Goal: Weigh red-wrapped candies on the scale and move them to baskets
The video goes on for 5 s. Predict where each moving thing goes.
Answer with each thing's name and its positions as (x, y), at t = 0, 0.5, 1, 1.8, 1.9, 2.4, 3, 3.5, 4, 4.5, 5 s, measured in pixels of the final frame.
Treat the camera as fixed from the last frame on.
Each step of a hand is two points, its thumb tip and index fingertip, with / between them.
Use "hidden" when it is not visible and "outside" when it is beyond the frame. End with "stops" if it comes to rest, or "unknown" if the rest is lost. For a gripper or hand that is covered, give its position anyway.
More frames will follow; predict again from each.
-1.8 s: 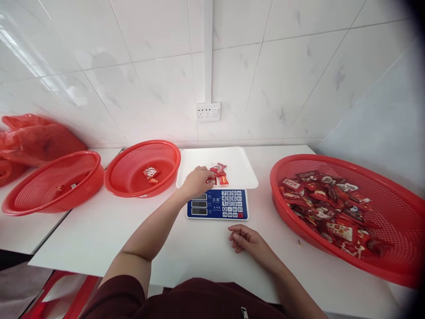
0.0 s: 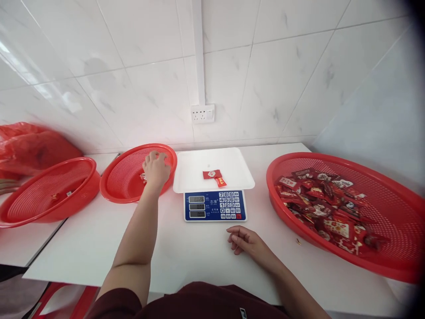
dark red candy packet: (211, 175) (214, 174) (202, 176) hidden hidden hidden hidden hidden hidden hidden hidden
handful of red-wrapped candies: hidden hidden hidden hidden hidden hidden hidden hidden (332, 201) (348, 203) (215, 205)
left hand: (166, 164)/(168, 158) (210, 175)/(214, 173) (196, 168)/(200, 160) (165, 154)/(168, 149) (181, 162)/(187, 158) (211, 179)/(219, 178) (168, 172)/(166, 165) (238, 253)/(245, 239) (236, 245)/(243, 231) (237, 246)/(243, 242) (223, 190)/(230, 184)
right hand: (231, 236)/(226, 233) (232, 235)/(227, 233) (232, 236)/(226, 233) (231, 238)/(227, 233) (231, 238)/(226, 233) (231, 239)/(227, 233) (227, 239)/(223, 235) (314, 203)/(309, 190) (316, 198)/(311, 191) (328, 184)/(326, 181) (221, 188)/(214, 182)

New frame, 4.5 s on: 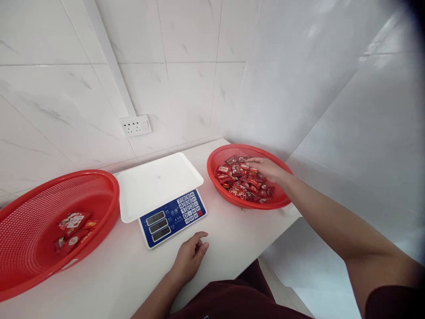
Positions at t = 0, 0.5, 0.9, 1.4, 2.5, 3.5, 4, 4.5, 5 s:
handful of red-wrapped candies: (256, 174) (189, 208) (163, 197) (156, 195) (147, 197) (159, 185) stops
left hand: (207, 244)/(211, 237) (179, 199)/(184, 190) (151, 193)/(159, 188) (140, 193)/(147, 188) (136, 192)/(141, 188) (123, 198)/(92, 184) (123, 199)/(119, 188) (140, 200)/(137, 189) (144, 198)/(143, 188)
right hand: (245, 165)/(244, 163) (176, 198)/(168, 195) (158, 190)/(153, 184) (159, 181)/(159, 181) (150, 196)/(147, 191) (159, 178)/(157, 176) (234, 177)/(231, 176) (241, 196)/(235, 188) unknown

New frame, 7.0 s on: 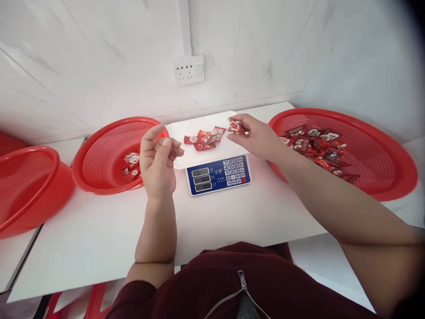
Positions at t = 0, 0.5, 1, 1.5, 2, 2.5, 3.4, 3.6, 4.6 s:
red candy with white pattern: (236, 128) (273, 161) (263, 166) (228, 143) stops
left hand: (170, 137)/(165, 128) (136, 136)/(130, 127) (157, 135)/(152, 126) (165, 139)/(160, 130) (163, 137)/(158, 131) (162, 136)/(158, 130) (236, 159)/(233, 146) (254, 160)/(247, 143) (229, 185)/(231, 171)
right hand: (229, 136)/(229, 121) (271, 161)/(261, 161) (261, 162)/(258, 170) (240, 152)/(235, 145) (240, 210)/(250, 220) (238, 205)/(244, 214) (242, 209)/(236, 210) (242, 208)/(236, 207) (242, 206)/(235, 206)

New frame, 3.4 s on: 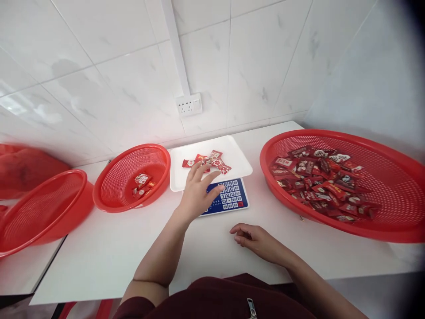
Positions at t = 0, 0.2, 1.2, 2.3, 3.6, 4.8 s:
left hand: (222, 186)/(220, 174) (242, 186)/(238, 169) (217, 211)/(220, 197) (154, 192)/(157, 186) (198, 169)/(200, 166) (210, 177)/(211, 174)
right hand: (235, 237)/(231, 237) (236, 236)/(231, 234) (237, 234)/(231, 233) (232, 228)/(232, 227) (236, 232)/(232, 230) (237, 231)/(233, 230)

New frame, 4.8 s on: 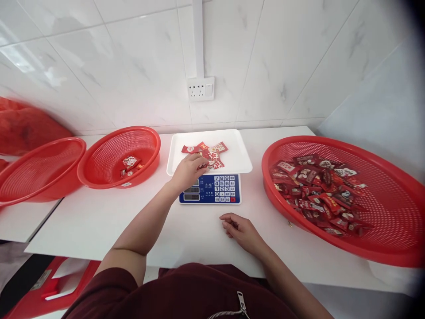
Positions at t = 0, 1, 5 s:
left hand: (207, 167)/(209, 164) (230, 251)/(227, 248) unknown

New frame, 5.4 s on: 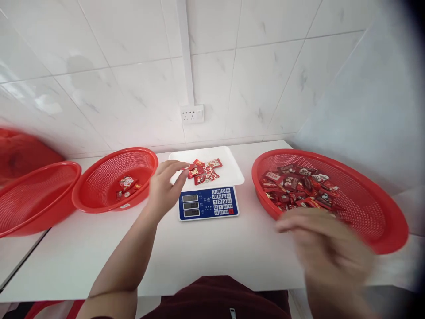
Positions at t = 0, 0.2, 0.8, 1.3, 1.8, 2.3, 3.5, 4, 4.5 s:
left hand: (179, 173)/(183, 168) (184, 167)/(189, 165) (186, 166)/(191, 159) (196, 168)/(197, 166) (194, 166)/(194, 162) (192, 164)/(192, 156) (234, 238)/(234, 232) (230, 250)/(234, 241) (228, 248)/(234, 241)
right hand: (265, 231)/(258, 225) (220, 234)/(213, 234) (215, 237)/(209, 237) (215, 236)/(209, 236) (215, 236)/(210, 236) (215, 236)/(209, 235) (307, 200)/(310, 202) unknown

